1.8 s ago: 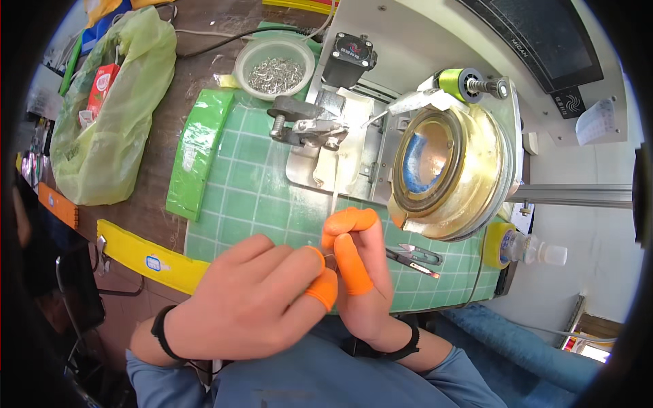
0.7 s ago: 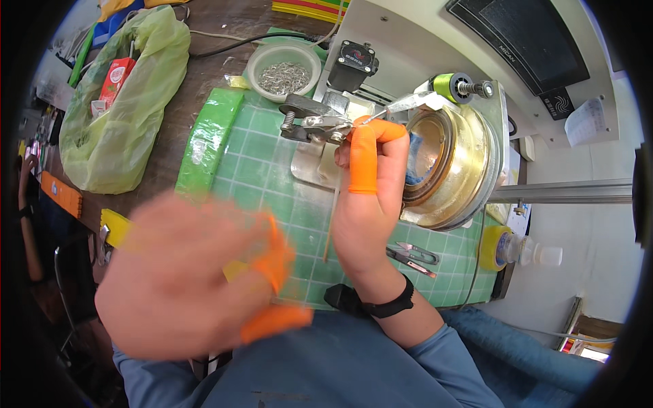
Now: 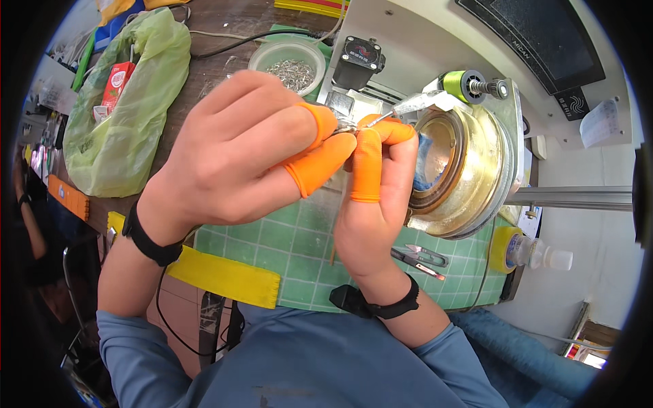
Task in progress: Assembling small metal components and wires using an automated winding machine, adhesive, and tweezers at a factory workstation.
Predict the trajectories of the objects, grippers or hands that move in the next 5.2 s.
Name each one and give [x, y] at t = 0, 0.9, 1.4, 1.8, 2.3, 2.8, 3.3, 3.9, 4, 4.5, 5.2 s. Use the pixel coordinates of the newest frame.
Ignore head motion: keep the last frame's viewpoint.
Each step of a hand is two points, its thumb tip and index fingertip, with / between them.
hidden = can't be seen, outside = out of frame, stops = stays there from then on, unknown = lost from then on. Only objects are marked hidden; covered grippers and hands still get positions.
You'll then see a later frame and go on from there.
wooden stick with white tip: [338, 219] [338, 219] [338, 219] [338, 219] [335, 210] [353, 168] [400, 205] [347, 218] stops
left hand: [295, 156]/[335, 120] [251, 142]/[272, 115] [280, 188]/[294, 156] [336, 274]/[341, 255] [321, 266]/[325, 261] [314, 252]/[313, 244] [315, 253]/[314, 245] [317, 247]/[316, 240] [311, 250]/[309, 247] [282, 247]/[284, 233] [307, 82]/[305, 75]
right hand: [359, 142]/[366, 133] [362, 137]/[367, 129] [374, 166]/[364, 160] [334, 273]/[335, 257] [347, 261]/[336, 241] [348, 234]/[350, 191] [399, 305]/[401, 272] [363, 282]/[391, 228] [407, 263]/[450, 220] [473, 280]/[485, 260] [490, 260]/[497, 251]

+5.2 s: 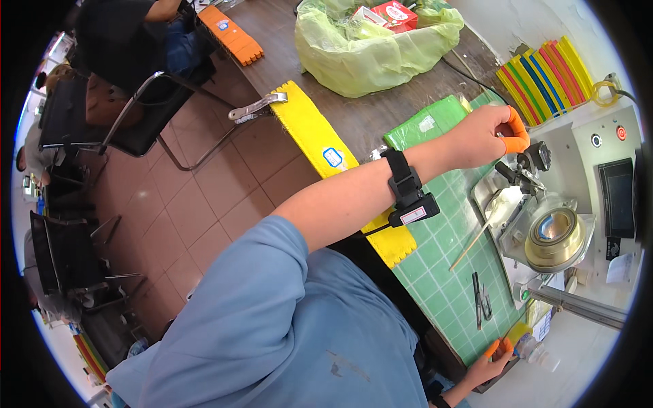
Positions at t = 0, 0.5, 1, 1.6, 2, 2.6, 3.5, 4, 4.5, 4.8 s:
left hand: [523, 146]/[522, 141] [516, 144]/[518, 139] [459, 87]/[472, 82] [460, 87]/[472, 84] [467, 92]/[480, 87] [513, 155]/[515, 149] [512, 152]/[516, 145] [509, 148]/[513, 142] [508, 153]/[514, 146] [504, 150]/[509, 146]
right hand: [499, 343]/[506, 340] [510, 358]/[506, 360] unknown

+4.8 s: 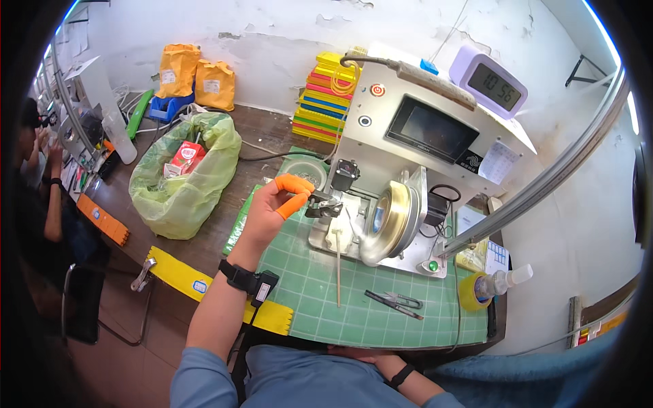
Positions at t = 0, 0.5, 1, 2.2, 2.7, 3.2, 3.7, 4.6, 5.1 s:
grey thread snips: [405, 300] [405, 300] [405, 300] [425, 345] [342, 284] [347, 228] [348, 232] [339, 270] [384, 288]
left hand: [304, 200]/[305, 194] [302, 201]/[304, 193] [303, 199]/[304, 192] [340, 207]/[338, 202] [334, 208]/[334, 203] [328, 211]/[328, 204] [326, 214]/[327, 207] [332, 212]/[329, 201] [248, 188]/[257, 176]
right hand: [356, 326]/[334, 330] [356, 325]/[331, 331] [351, 363]/[337, 359] [436, 348]/[426, 344] [345, 296]/[312, 303] [361, 233]/[315, 243] [363, 236]/[332, 244] [355, 267]/[332, 297] [412, 303]/[409, 293]

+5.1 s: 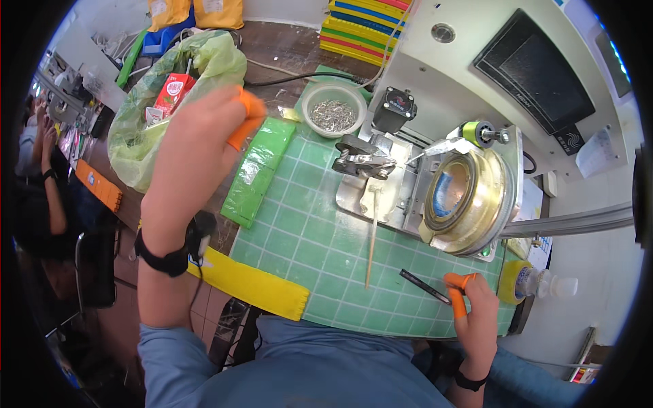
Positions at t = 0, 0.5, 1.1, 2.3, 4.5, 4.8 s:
grey thread snips: [428, 287] [451, 284] stops
small white glue bottle: [562, 288] [562, 288] [562, 288] [562, 288] [571, 236] [578, 190]
small metal hook with green thread: hidden hidden hidden [402, 168] [403, 201] [409, 207]
left hand: [250, 128]/[263, 109] [252, 167]/[264, 149] [344, 169]/[366, 137] [393, 177]/[392, 162] [409, 216]/[417, 202] [391, 208]/[390, 196]
right hand: [452, 293]/[452, 280] [449, 292]/[453, 274] [378, 199]/[383, 170] [403, 177]/[401, 172] [602, 299]/[585, 236] [603, 215]/[567, 151]

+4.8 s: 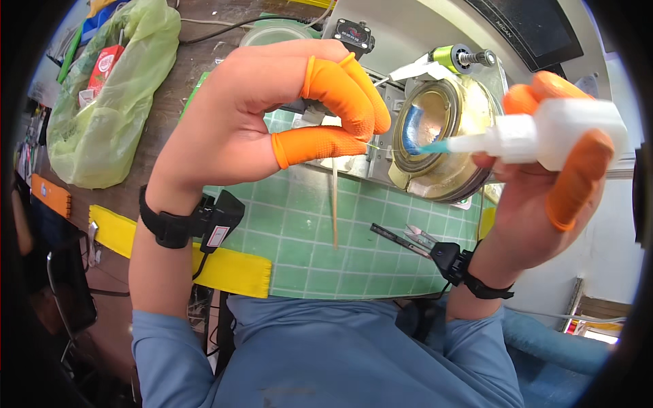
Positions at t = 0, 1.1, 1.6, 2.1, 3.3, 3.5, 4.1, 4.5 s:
slim black craft knife: [402, 241] [402, 241] [402, 241] [402, 241] [577, 240] [559, 181] [514, 176] [502, 182]
small white glue bottle: [556, 135] [532, 227] [557, 227] hidden hidden hidden hidden hidden
left hand: [349, 150]/[346, 133] [349, 159]/[341, 138] [294, 137]/[283, 116] [347, 149]/[348, 138] [357, 158]/[351, 144] [355, 158]/[350, 143] [355, 157]/[350, 138] [355, 156]/[349, 137]
right hand: [611, 157]/[556, 85] [582, 236]/[541, 166] [567, 230]/[565, 225] unknown

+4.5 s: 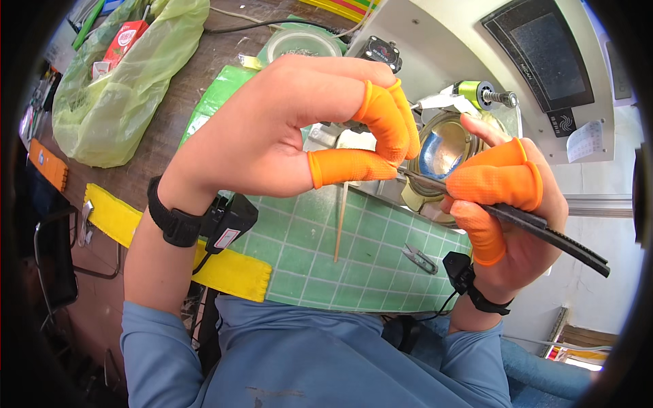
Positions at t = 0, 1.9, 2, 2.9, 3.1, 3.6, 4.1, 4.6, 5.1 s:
slim black craft knife: [512, 215] [407, 275] stops
small metal hook with green thread: [399, 171] hidden hidden outside outside outside outside outside outside

